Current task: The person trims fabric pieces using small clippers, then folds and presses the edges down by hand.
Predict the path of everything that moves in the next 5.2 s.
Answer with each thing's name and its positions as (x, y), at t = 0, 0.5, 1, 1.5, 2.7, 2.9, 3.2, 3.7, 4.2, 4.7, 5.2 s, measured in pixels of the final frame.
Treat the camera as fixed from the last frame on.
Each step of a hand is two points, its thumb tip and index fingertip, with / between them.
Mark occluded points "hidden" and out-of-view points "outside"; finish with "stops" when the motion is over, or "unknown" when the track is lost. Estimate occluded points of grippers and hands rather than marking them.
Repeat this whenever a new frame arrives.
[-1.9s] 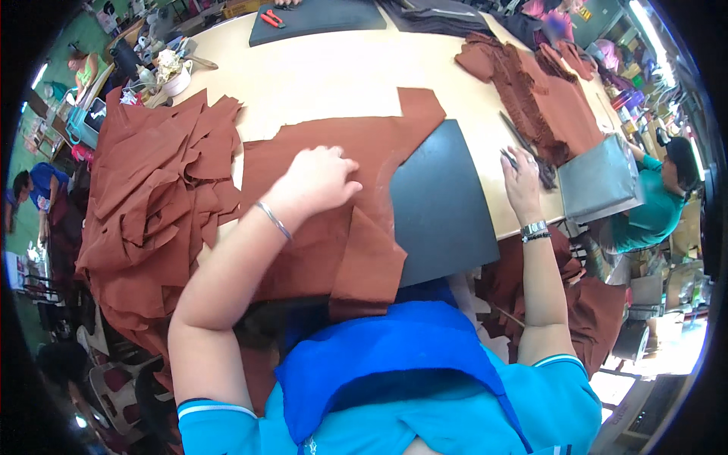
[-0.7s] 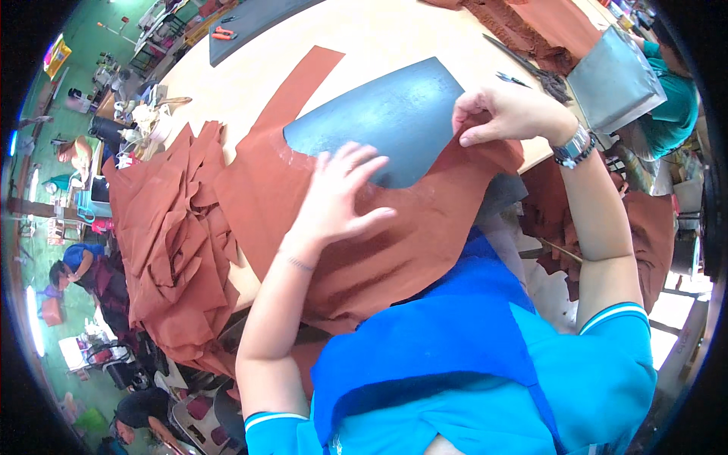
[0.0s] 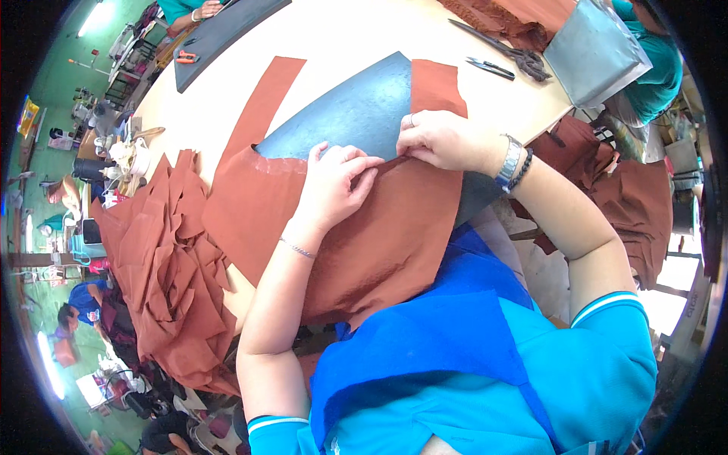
rust-brown fabric piece with curved cutout: (358, 227) (351, 230) (345, 232) (340, 232) (395, 199) (396, 201) (399, 207) (399, 209) stops
left hand: (377, 176)/(374, 164) (348, 177)/(364, 172) (327, 177)/(342, 171) (319, 172)/(335, 166) (359, 197)/(341, 166) (344, 192)/(343, 177) (341, 199)/(342, 186) (338, 213)/(335, 200) (330, 231)/(329, 219) (309, 250)/(315, 242) (289, 255)/(295, 250)
right hand: (416, 154)/(405, 153) (418, 171)/(403, 161) (398, 186)/(379, 168) (383, 177)/(352, 166) (382, 143)/(363, 129) (385, 143)/(363, 132) (378, 188)/(354, 151) (365, 218)/(346, 176) (359, 228)/(342, 176) (355, 265)/(328, 224) (352, 274)/(323, 234)

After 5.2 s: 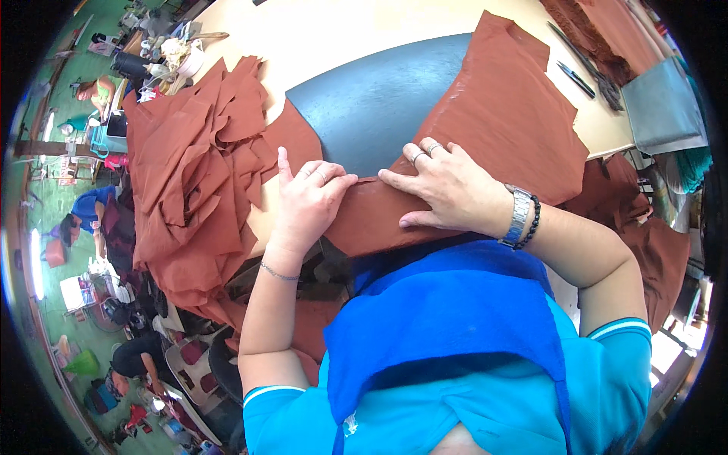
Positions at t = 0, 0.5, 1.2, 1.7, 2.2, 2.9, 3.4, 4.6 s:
rust-brown fabric piece with curved cutout: (466, 171) (463, 164) (222, 317) (237, 446) (297, 362) (250, 367) stops
rust-brown fabric piece with chalk lines: hidden hidden hidden hidden (157, 199) (154, 168) (411, 113) (418, 72)
left hand: (342, 184)/(351, 180) (337, 193)/(349, 180) (159, 327)/(161, 307) outside (255, 334)/(259, 341) (182, 121)/(179, 122) (452, 220)/(455, 213) (328, 80)/(325, 80)
right hand: (406, 221)/(388, 171) (417, 221)/(393, 171) (412, 123)/(391, 88) (427, 106)/(412, 83) (413, 127)/(402, 102) (412, 123)/(405, 103) (484, 28)/(467, 27) (564, 59)/(566, 47)

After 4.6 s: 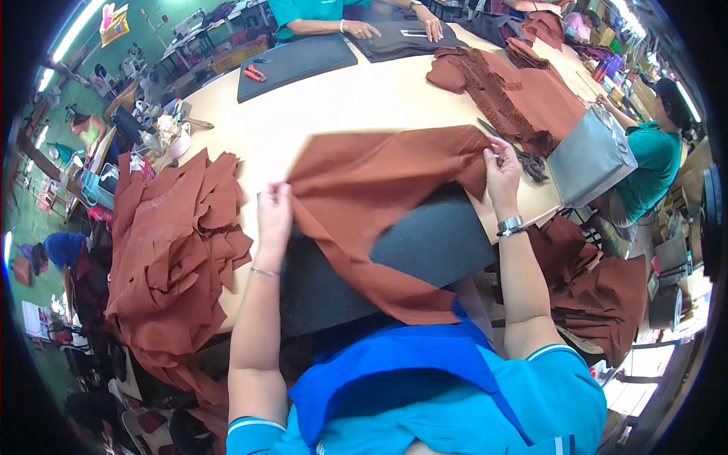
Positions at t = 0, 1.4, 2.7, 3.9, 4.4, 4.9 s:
rust-brown fabric piece with chalk lines: (370, 182) (356, 151) (350, 166) (344, 166) (360, 171) (353, 176)
small black thread clippers: hidden (503, 132) (362, 222) (360, 226) (402, 210) (490, 146)
left hand: (300, 186)/(298, 185) (275, 216)/(290, 209) (317, 240)/(311, 220) (319, 240)/(313, 219) (314, 268)/(288, 235) (351, 218)/(334, 183)
right hand: (490, 154)/(493, 142) (496, 137)/(494, 135) (358, 208)/(346, 225) (356, 212)/(350, 230) (389, 201)/(389, 208) (492, 160)/(493, 148)

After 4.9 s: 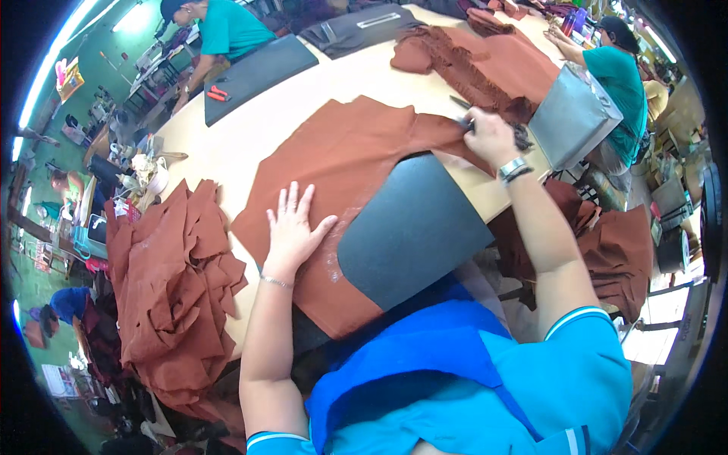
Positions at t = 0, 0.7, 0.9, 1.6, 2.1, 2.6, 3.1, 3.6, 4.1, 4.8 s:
rust-brown fabric piece with chalk lines: (330, 176) (293, 200) (289, 199) (286, 204) (285, 205) (285, 206) (286, 208) (289, 217) (303, 242) (332, 257)
small black thread clippers: (468, 118) (390, 195) (380, 191) (377, 195) (376, 196) (374, 195) (388, 184) (475, 134) stops
left hand: (335, 221)/(312, 188) (346, 196)/(343, 193) (346, 193)/(342, 191) (344, 193)/(342, 192) (345, 193)/(342, 192) (346, 193)/(342, 193) (345, 197)/(343, 195) (331, 203)/(291, 175) (327, 248)/(286, 210) (404, 234)/(390, 212)
right hand: (472, 133)/(471, 119) (383, 177)/(376, 198) (376, 176)/(365, 193) (374, 180)/(364, 196) (374, 182)/(365, 199) (372, 181)/(364, 199) (393, 162)/(386, 177) (402, 180)/(410, 158) (406, 246)/(410, 210) (440, 150)/(429, 134)

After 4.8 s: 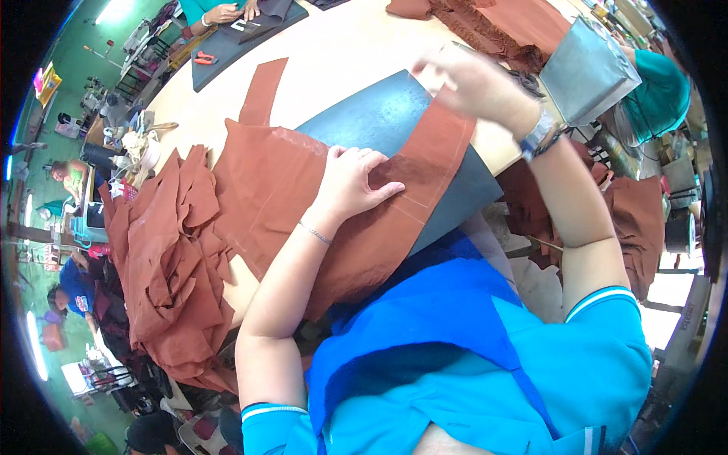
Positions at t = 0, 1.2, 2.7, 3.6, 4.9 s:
rust-brown fabric piece with chalk lines: (324, 216) (338, 223) (327, 216) (406, 181) (409, 195)
left hand: (402, 188)/(386, 164) (350, 171)/(368, 169) (298, 176)/(285, 157) (414, 237)/(380, 187) (362, 187)/(362, 175)
right hand: (439, 95)/(425, 78) (410, 178)/(399, 167) (421, 180)/(418, 175) (419, 129)/(415, 95) (390, 143)/(378, 131)

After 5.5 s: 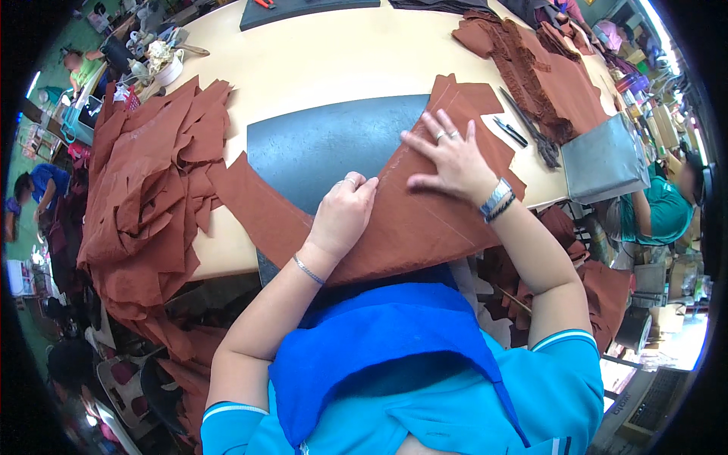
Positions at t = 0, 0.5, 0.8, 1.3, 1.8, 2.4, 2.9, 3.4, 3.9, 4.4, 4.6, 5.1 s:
rust-brown fabric piece with chalk lines: (415, 210) (417, 211) (413, 214) (407, 212) (408, 213) (412, 212) (378, 214) (328, 227) (308, 244) (147, 418) outside (236, 371)
left hand: (372, 190)/(375, 180) (352, 218)/(354, 209) (351, 220)/(353, 212) (331, 229)/(333, 222) (313, 232)/(325, 226) (301, 232)/(310, 228) (285, 274)/(227, 239) (199, 267)/(231, 245) (225, 304)/(221, 278) unknown
right hand: (405, 191)/(403, 138) (384, 222)/(377, 177) (389, 216)/(389, 164) (368, 250)/(361, 204) (361, 263)/(349, 216) (350, 276)/(339, 220) (352, 239)/(358, 177) (305, 249)/(302, 194) (302, 224)/(295, 181) (340, 177)/(330, 152) (344, 176)/(335, 153) (343, 181)/(335, 158)

